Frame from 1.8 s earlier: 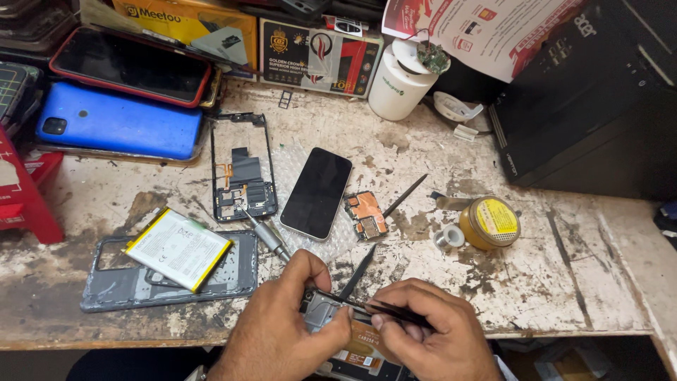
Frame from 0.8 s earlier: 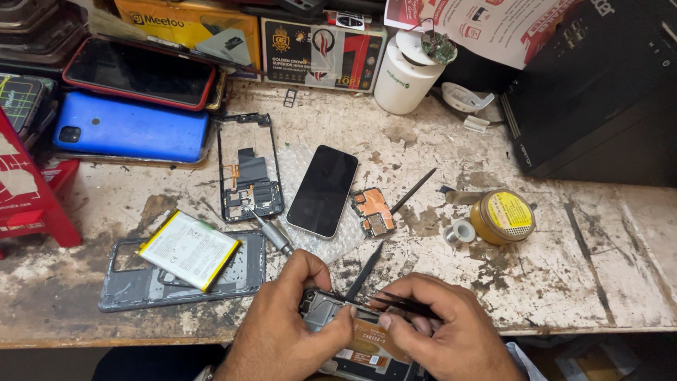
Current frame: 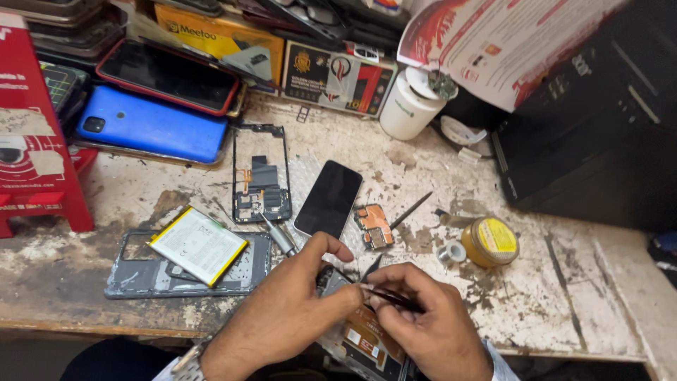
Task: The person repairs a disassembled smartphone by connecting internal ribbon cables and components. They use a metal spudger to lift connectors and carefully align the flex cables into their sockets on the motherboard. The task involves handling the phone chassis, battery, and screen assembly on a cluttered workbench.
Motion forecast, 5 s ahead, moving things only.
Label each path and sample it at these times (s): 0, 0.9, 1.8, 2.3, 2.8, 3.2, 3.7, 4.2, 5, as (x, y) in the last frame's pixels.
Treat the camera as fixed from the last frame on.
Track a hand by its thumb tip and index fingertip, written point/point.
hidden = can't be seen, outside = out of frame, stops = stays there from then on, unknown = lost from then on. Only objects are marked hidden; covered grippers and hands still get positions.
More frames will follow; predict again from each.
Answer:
open phone chassis with orange flex cable: (362, 328) (350, 319) (346, 316) (356, 317) (354, 322) (347, 320) (346, 321) (338, 317) (336, 316)
black tweezers: (391, 298) (384, 296) (370, 291) (402, 295) (397, 311) hidden hidden hidden (396, 320)
left hand: (359, 293)/(344, 255) (369, 345)/(352, 263) (369, 350)/(362, 270) (363, 348)/(349, 269) (352, 351)/(342, 265) (348, 347)/(337, 264) (351, 346)/(339, 265) (344, 328)/(335, 260) (337, 310)/(336, 267)
right hand: (381, 306)/(373, 280) (369, 302)/(382, 265) (365, 301)/(374, 262) (378, 304)/(384, 275) (393, 319)/(390, 296) (392, 321)/(391, 295) (388, 316)/(390, 297) (382, 311)/(387, 296) (376, 310)/(378, 302)

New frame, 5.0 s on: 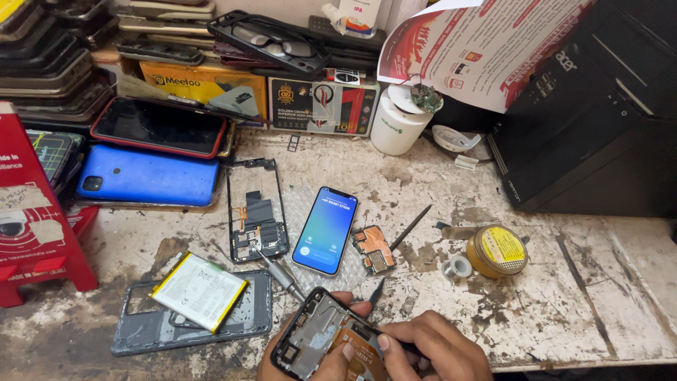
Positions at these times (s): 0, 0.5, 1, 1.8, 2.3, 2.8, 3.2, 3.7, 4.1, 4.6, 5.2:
open phone chassis with orange flex cable: (345, 349) (343, 351) (335, 347) (327, 343) (322, 335) (330, 340) (336, 345) (340, 340) (345, 347) (349, 344) (440, 303)
black tweezers: (407, 348) (405, 352) (368, 351) hidden hidden hidden hidden (396, 334) (382, 317) (418, 343) (516, 320)
left hand: (344, 344)/(340, 296) (342, 340)/(340, 294) (344, 340)/(337, 292) (344, 334)/(337, 291) (339, 335)/(331, 297) (333, 335)/(326, 301) (337, 338)/(330, 300) (343, 334)/(332, 287) (346, 342)/(336, 290) (343, 339)/(335, 288) (358, 327)/(306, 254)
right hand: (385, 339)/(386, 330) (387, 341)/(389, 329) (365, 344)/(364, 325) (362, 344)/(363, 326) (424, 320)/(431, 313) (425, 356)/(420, 346) (429, 329)/(435, 321) (370, 336)/(375, 310) (363, 319)/(367, 295) (386, 352)/(381, 325) (478, 321)/(473, 304)

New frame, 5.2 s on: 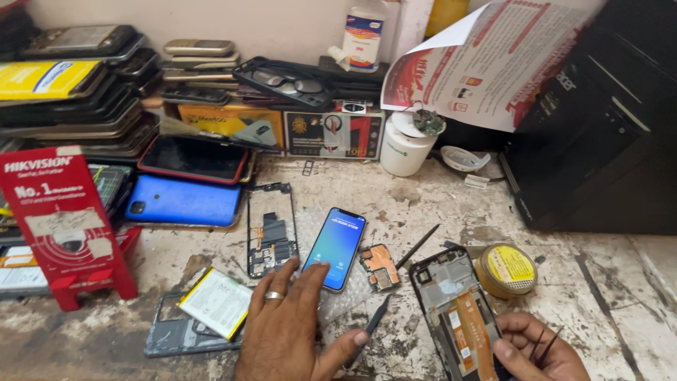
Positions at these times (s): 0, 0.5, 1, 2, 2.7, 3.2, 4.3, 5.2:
open phone chassis with orange flex cable: (461, 324) (455, 327) (456, 329) (359, 358) (362, 359) (364, 359) stops
black tweezers: (544, 345) (539, 349) (542, 355) (445, 340) outside outside (452, 365) (454, 370)
left hand: (361, 335)/(317, 265) (350, 314)/(312, 256) (354, 313)/(317, 247) (353, 356)/(354, 301) (356, 355)/(356, 305) (357, 358)/(358, 305) (363, 359)/(364, 311) (361, 361)/(365, 310)
right hand: (501, 344)/(497, 325) (497, 347)/(491, 329) (498, 350)/(491, 334) (442, 352)/(429, 328) (426, 366)/(426, 352) (422, 363)/(420, 347) (415, 358)/(409, 347) (419, 359)/(412, 355)

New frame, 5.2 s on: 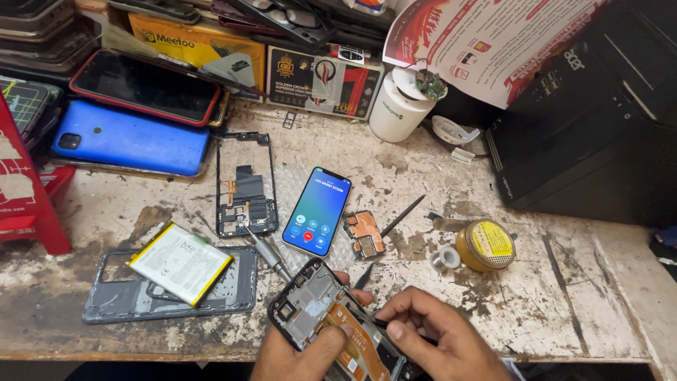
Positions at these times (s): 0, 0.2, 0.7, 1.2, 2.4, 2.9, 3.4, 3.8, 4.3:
open phone chassis with orange flex cable: (338, 330) (338, 330) (340, 330) (339, 329) (353, 341) (347, 341) (352, 341) stops
black tweezers: (425, 337) (422, 332) (413, 322) (397, 321) (422, 373) (436, 373) hidden hidden hidden
left hand: (335, 330)/(339, 277) (334, 332)/(342, 278) (334, 329)/(339, 275) (338, 330)/(339, 278) (355, 343)/(334, 302) (350, 345)/(322, 314) (355, 347)/(324, 318) stops
right hand: (392, 327)/(383, 322) (392, 324)/(385, 322) (381, 349)/(385, 321) (378, 326)/(379, 314) (379, 350)/(395, 328) (387, 370)/(376, 353) (381, 366)/(378, 349) (380, 361)/(380, 347) (379, 365)/(378, 341)

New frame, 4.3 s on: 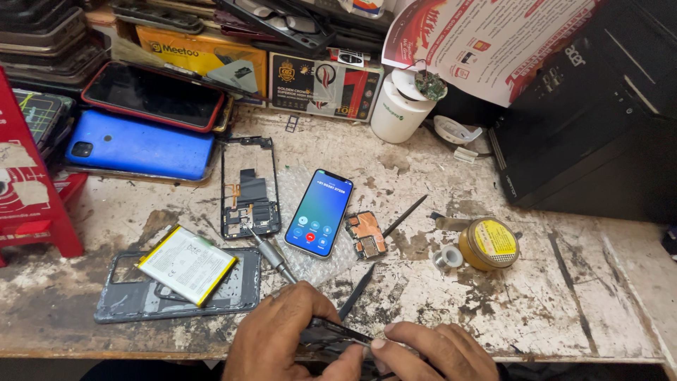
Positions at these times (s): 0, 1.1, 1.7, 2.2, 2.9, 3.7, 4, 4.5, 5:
open phone chassis with orange flex cable: (354, 344) (352, 340) (351, 336) (358, 350) (359, 351) (364, 342) stops
black tweezers: hidden (405, 364) hidden hidden hidden (414, 379) (416, 356) (405, 377) (403, 379)
left hand: (354, 350)/(326, 322) (351, 342)/(326, 311) (347, 340)/(322, 305) (351, 354)/(321, 328) (358, 357)/(322, 340) (352, 341)/(322, 323) (354, 345)/(326, 325) (356, 350)/(330, 326) (359, 354)/(333, 331)
right hand: (382, 364)/(380, 340) (382, 356)/(390, 330) (380, 352)/(393, 334) (383, 371)/(387, 355) (390, 377)/(389, 365) (388, 362)/(397, 340) (389, 353)/(396, 335) (391, 369)/(390, 346) (405, 369)/(398, 337)

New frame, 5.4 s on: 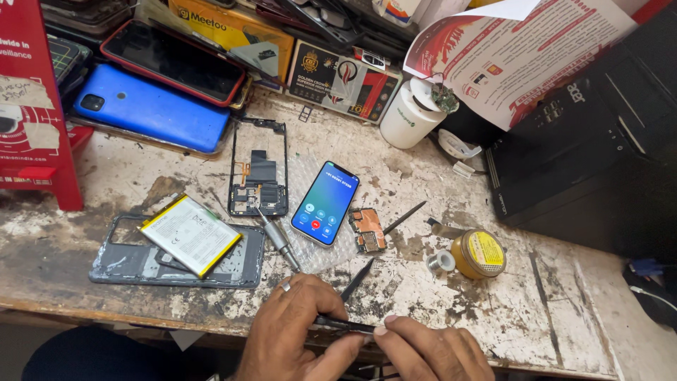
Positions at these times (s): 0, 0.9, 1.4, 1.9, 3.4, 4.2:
open phone chassis with orange flex cable: (366, 330) (358, 327) (364, 331) (363, 331) (373, 321) (378, 314)
black tweezers: (387, 370) (376, 370) (396, 367) (376, 370) (401, 362) (438, 335)
left hand: (355, 338)/(334, 313) (337, 340)/(343, 328) (338, 344)/(352, 342) (334, 345)/(349, 337) (339, 340)/(361, 319) (349, 324)/(362, 278)
right hand: (386, 361)/(385, 329) (382, 373)/(365, 332) (387, 366)/(391, 334) (393, 361)/(373, 334) (394, 344)/(394, 307) (421, 323)/(420, 301)

